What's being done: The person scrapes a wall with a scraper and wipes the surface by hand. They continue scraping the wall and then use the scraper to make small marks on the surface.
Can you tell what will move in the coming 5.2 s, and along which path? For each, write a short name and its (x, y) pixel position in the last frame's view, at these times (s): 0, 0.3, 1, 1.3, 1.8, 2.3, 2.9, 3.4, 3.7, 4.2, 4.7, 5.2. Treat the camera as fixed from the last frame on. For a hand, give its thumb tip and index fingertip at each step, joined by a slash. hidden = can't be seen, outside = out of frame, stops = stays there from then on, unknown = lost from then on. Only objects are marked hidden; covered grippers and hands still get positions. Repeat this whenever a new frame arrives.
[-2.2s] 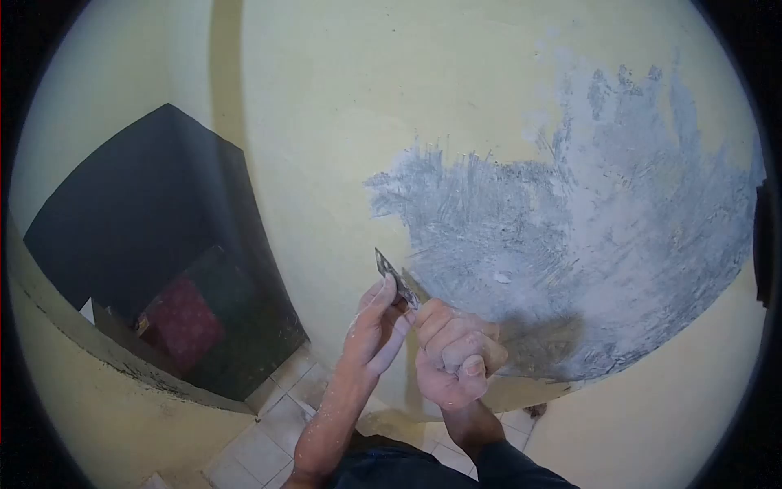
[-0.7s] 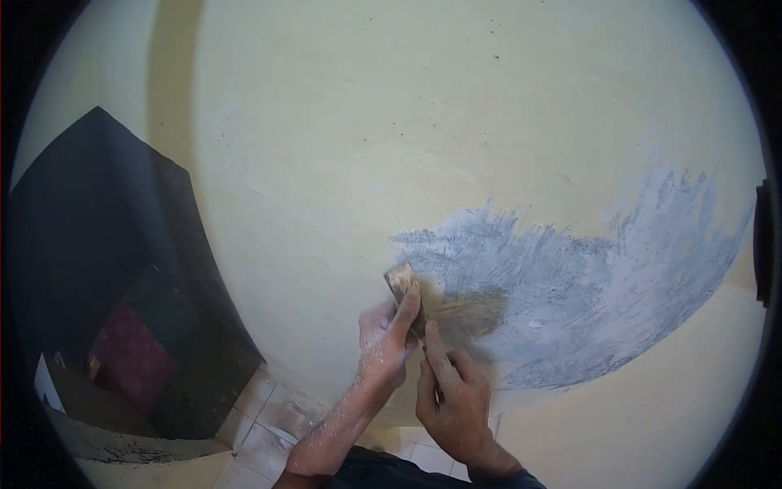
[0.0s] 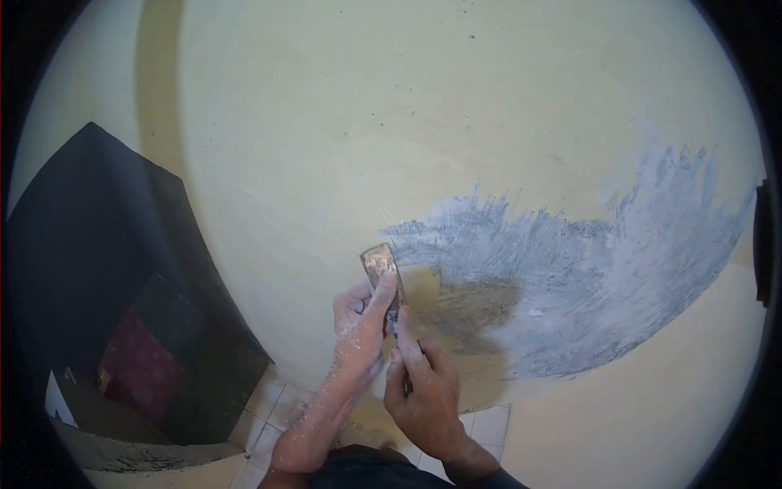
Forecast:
metal paint scraper: (393, 306) (384, 313) (444, 321) (461, 299) (440, 288) (413, 297) (430, 303) (401, 301) (412, 305) (388, 305) (393, 304) (423, 314)
left hand: (391, 280)/(405, 303) (386, 275)/(400, 299) (426, 284)/(439, 308) (443, 266)/(451, 292) (425, 269)/(438, 283) (408, 274)/(425, 295) (409, 270)/(426, 291) (391, 276)/(407, 294) (404, 285)/(420, 300) (386, 263)/(405, 282) (389, 270)/(401, 290) (409, 286)/(428, 305)
right hand: (399, 366)/(407, 321) (391, 363)/(397, 322) (542, 435)/(485, 423) (598, 388)/(517, 401) (557, 377)/(500, 400) (473, 398)/(447, 410) (507, 395)/(468, 408) (442, 397)/(441, 410) (467, 389)/(449, 409) (445, 396)/(431, 396) (416, 378)/(420, 398) (449, 405)/(439, 412)

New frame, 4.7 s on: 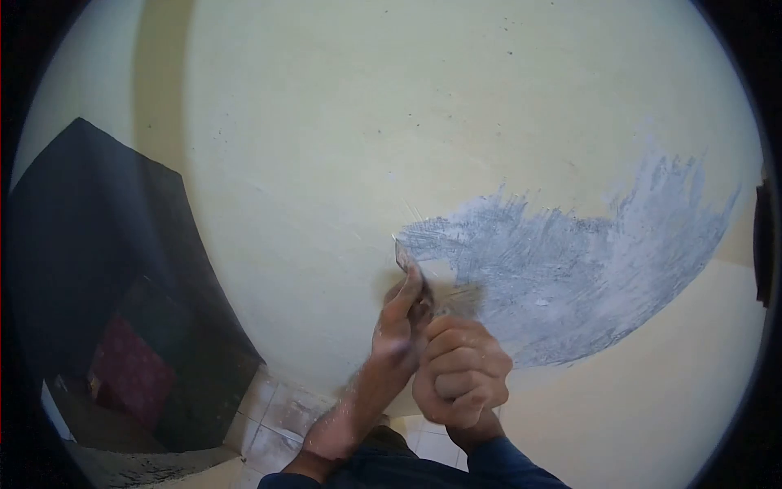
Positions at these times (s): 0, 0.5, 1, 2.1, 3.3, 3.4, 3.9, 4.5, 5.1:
metal paint scraper: (424, 296) (450, 305) (441, 299) (479, 310) (510, 323) (492, 325) (499, 324) (502, 327) (479, 315)
left hand: (411, 264)/(422, 283) (428, 279)/(446, 297) (420, 273)/(434, 296) (452, 283)/(462, 300) (482, 300)/(496, 310) (464, 304)/(484, 314) (460, 293)/(483, 303) (474, 299)/(485, 314) (467, 293)/(482, 301)
right hand: (468, 360)/(457, 382) (494, 383)/(475, 394) (513, 377)/(478, 383) (560, 385)/(519, 384) (544, 386)/(523, 393) (533, 400)/(514, 403) (519, 406)/(524, 392) (551, 400)/(520, 408) (544, 370)/(522, 390)

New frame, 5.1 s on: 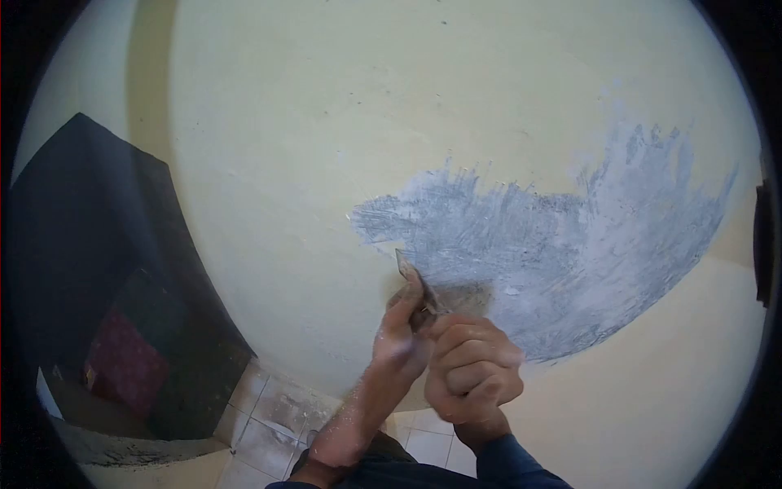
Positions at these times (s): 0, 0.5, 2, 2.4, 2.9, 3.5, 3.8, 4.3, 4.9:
metal paint scraper: (426, 297) (441, 299) (415, 291) (414, 297) (392, 301) (414, 297) (419, 318) (389, 286) (420, 306)
left hand: (420, 275)/(440, 285) (416, 273)/(441, 292) (406, 271)/(423, 294) (399, 272)/(418, 299) (376, 286)/(412, 300) (285, 324)/(306, 340) (384, 342)/(382, 331) (336, 325)/(325, 309) (371, 306)/(295, 246)
right hand: (487, 359)/(472, 382) (498, 368)/(466, 379) (461, 375)/(444, 381) (475, 371)/(455, 389) (472, 365)/(454, 375) (392, 402)/(403, 388) (479, 413)/(448, 389) (454, 320)/(454, 348) (476, 368)/(471, 370)

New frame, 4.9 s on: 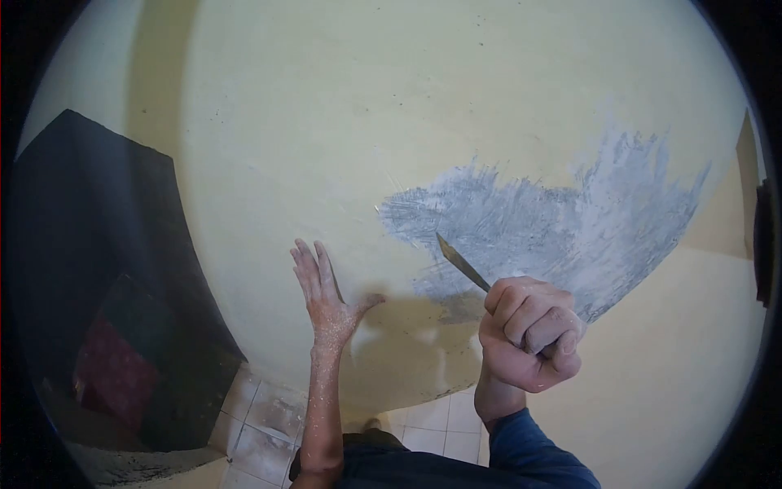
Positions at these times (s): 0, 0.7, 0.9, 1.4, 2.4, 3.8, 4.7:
metal paint scraper: (472, 274) (464, 282) (458, 283) (451, 283) (413, 277) (383, 259) (403, 245)
right hand: (528, 313)/(511, 327) (523, 336)/(496, 341) (501, 320)/(487, 333) (511, 333)/(480, 344) (465, 302)/(461, 322) (437, 285)/(444, 308) (457, 274)/(452, 300)

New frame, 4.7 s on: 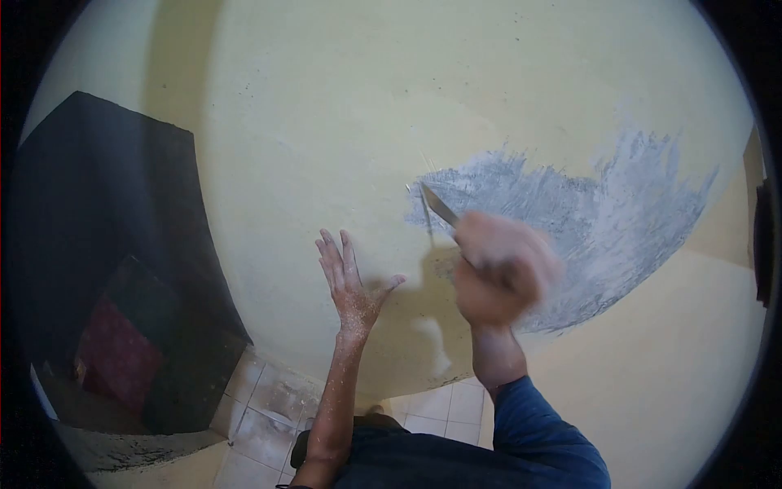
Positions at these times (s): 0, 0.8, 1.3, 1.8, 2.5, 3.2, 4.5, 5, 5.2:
metal paint scraper: (448, 216) (425, 214) (444, 226) (421, 218) (421, 222) (442, 283) (428, 245) (425, 257) (420, 251)
left hand: (403, 281)/(340, 234) (404, 278)/(332, 239) (403, 276)/(331, 237) (403, 279)/(329, 238) (401, 281)/(330, 242) (416, 268)/(435, 266) (411, 230)/(427, 239) (412, 239)/(429, 251) (407, 233)/(425, 246)
right hand: (501, 244)/(490, 272) (458, 236)/(468, 264) (494, 252)/(490, 282) (473, 247)/(466, 278) (474, 251)/(473, 279) (496, 339)/(474, 343) (455, 292)/(442, 246) (444, 315)/(441, 256) (437, 311)/(440, 251)

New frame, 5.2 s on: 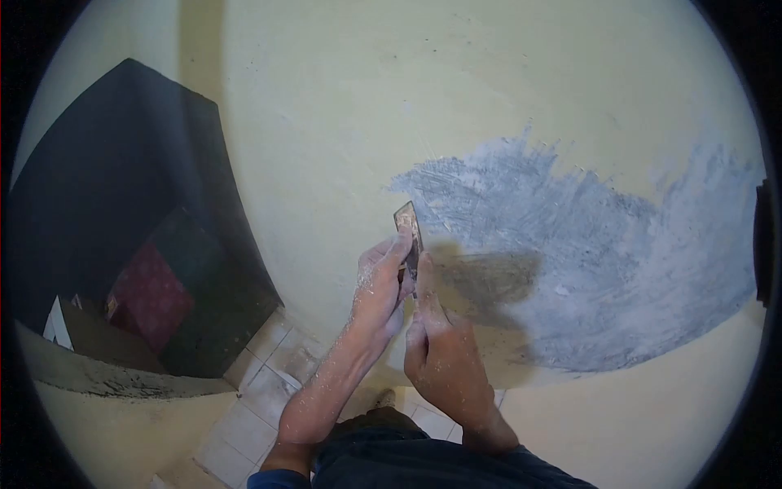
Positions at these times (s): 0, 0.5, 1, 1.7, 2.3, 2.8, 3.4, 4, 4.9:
metal paint scraper: (413, 254) (411, 280) (408, 270) (393, 258) (395, 265) (395, 258) (391, 267) (395, 275) (391, 267)
left hand: (404, 229)/(424, 248) (411, 240)/(426, 262) (406, 234)/(419, 253) (398, 231)/(409, 249) (397, 223)/(407, 249) (396, 218)/(405, 244) (394, 220)/(403, 242) (398, 237)/(407, 262) (396, 233)/(405, 254)
right hand: (415, 329)/(433, 260) (411, 324)/(432, 261) (405, 318)/(431, 251) (390, 304)/(408, 248) (396, 310)/(417, 252) (396, 301)/(416, 244) (384, 308)/(415, 245) (394, 317)/(412, 264) (382, 312)/(410, 257)

